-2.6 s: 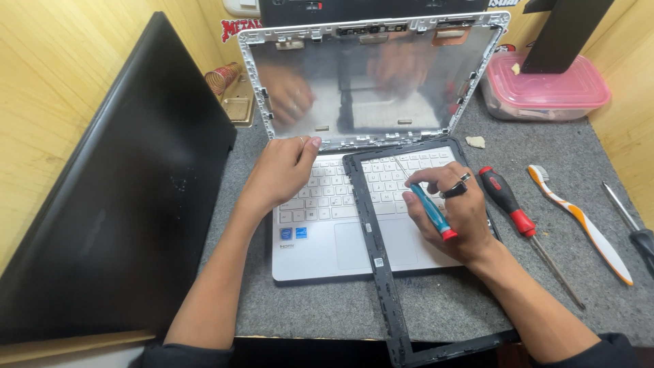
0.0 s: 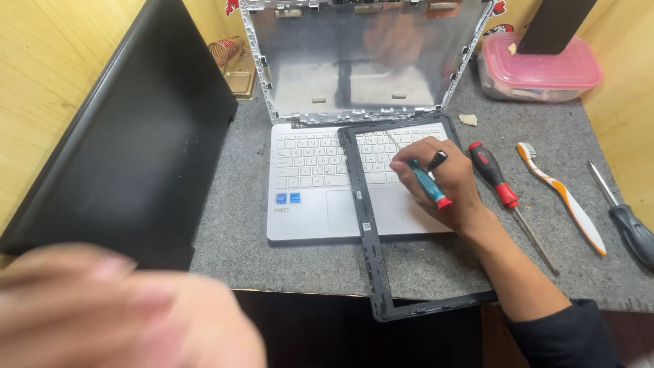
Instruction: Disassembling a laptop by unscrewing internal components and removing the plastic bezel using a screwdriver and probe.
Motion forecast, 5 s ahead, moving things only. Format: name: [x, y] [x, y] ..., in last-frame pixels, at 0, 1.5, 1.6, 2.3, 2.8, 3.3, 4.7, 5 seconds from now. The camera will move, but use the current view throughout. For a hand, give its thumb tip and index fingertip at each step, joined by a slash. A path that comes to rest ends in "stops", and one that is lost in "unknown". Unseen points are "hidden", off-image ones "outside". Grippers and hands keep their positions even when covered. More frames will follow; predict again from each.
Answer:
teal precision screwdriver with red cap: [423, 179] [393, 177] [395, 176] [402, 167] [408, 162] [406, 163] [391, 193] [389, 198]
black plastic screen bezel: [366, 224] [370, 234] [371, 233] [360, 234] [361, 234] [361, 237] [365, 236] [367, 237]
left hand: [238, 276]/[220, 245] [342, 149]/[349, 139] [340, 153]/[350, 143] [334, 158]/[345, 148] [336, 150]/[343, 148] [338, 154]/[344, 155] [333, 148]/[341, 138] [333, 149]/[339, 142]
right hand: [394, 165]/[397, 162] [381, 178]/[376, 161] [383, 176]/[378, 159] [390, 162]/[388, 147] [394, 155]/[394, 141] [393, 157]/[393, 143] [378, 193]/[376, 186] [378, 196]/[377, 194]

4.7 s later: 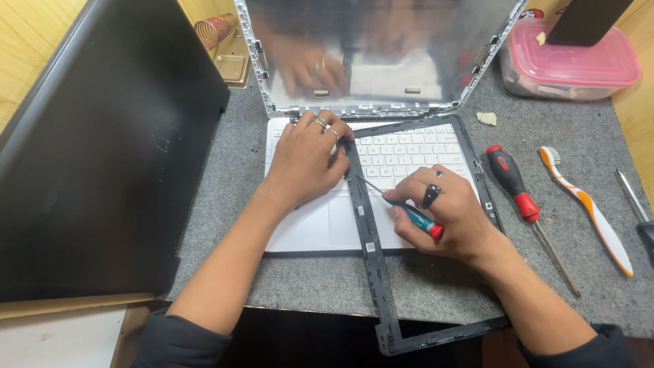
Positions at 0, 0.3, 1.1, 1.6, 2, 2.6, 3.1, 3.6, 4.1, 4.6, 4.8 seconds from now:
teal precision screwdriver with red cap: [405, 208] [402, 212] [391, 218] [395, 218] [392, 220] [393, 211] [394, 212] [397, 211] [400, 213] [393, 212] [393, 213]
left hand: [338, 150]/[348, 139] [338, 151]/[346, 142] [338, 151]/[346, 150] stops
right hand: [390, 207]/[387, 198] [390, 211]/[388, 206] [380, 218]/[384, 219] [385, 213]/[386, 216] [386, 218]/[385, 223] [389, 207]/[386, 215] [390, 208]/[385, 215] [391, 204]/[385, 211] [393, 208]/[388, 215] [387, 212]/[386, 219] [387, 212]/[386, 218]

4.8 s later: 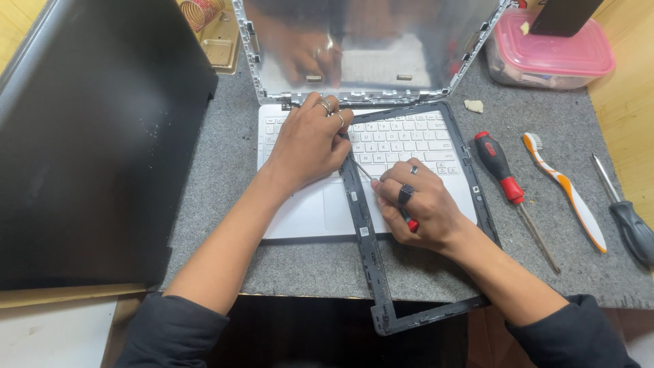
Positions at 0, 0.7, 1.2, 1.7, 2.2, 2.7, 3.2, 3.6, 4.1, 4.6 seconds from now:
right hand: [383, 196]/[381, 203] [381, 199]/[380, 206] [384, 190]/[380, 196] [385, 195]/[381, 200] [383, 189]/[379, 196] [386, 192]/[383, 200] [385, 189]/[382, 197] [391, 190]/[386, 195] [391, 189]/[385, 197] [393, 186]/[386, 189]

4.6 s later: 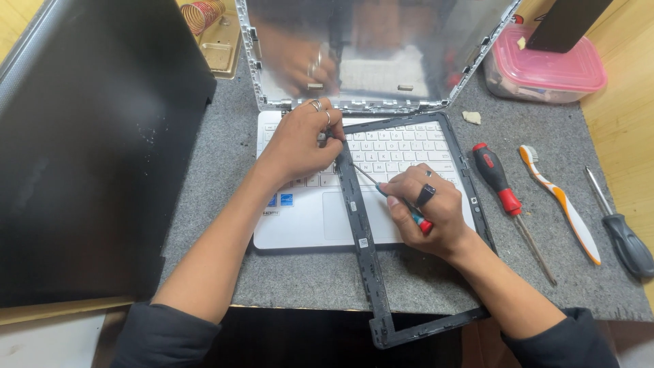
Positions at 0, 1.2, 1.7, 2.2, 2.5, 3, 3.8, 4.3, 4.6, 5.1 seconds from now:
teal precision screwdriver with red cap: [394, 198] [410, 169] [416, 166] [415, 164] [413, 165] [419, 161] [398, 187] [387, 191] [395, 189] [389, 194]
left hand: [331, 140]/[339, 144] [343, 158]/[339, 152] [336, 133]/[326, 149] [354, 146]/[351, 147] [350, 155]/[353, 148] [341, 139]/[339, 140] [344, 151]/[348, 140] [339, 149]/[344, 139] stops
right hand: [392, 195]/[384, 196] [410, 166]/[411, 156] [406, 163]/[404, 153] [404, 165]/[401, 152] [402, 166]/[400, 151] [407, 162]/[404, 148] [389, 188]/[386, 187] [381, 192]/[379, 195] [387, 189]/[387, 194] [386, 194]/[385, 199]

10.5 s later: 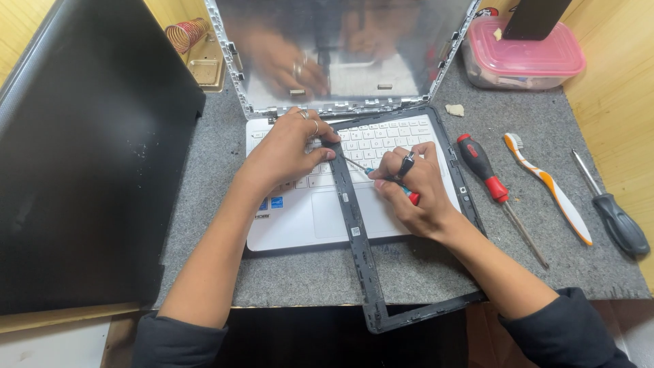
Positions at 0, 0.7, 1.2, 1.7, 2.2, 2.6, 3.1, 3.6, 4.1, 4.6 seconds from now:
teal precision screwdriver with red cap: [384, 181] [380, 179] [383, 181] [379, 180] [385, 183] [382, 179] [394, 169] [396, 168] [395, 172] [385, 183]
right hand: [381, 181]/[379, 184] [375, 182]/[373, 182] [381, 183]/[378, 186] [375, 184]/[373, 185] [380, 181]/[377, 184] [378, 182]/[377, 184] [394, 171]/[387, 170] [396, 168]/[386, 167] [394, 171]/[385, 171] [381, 182]/[378, 184]

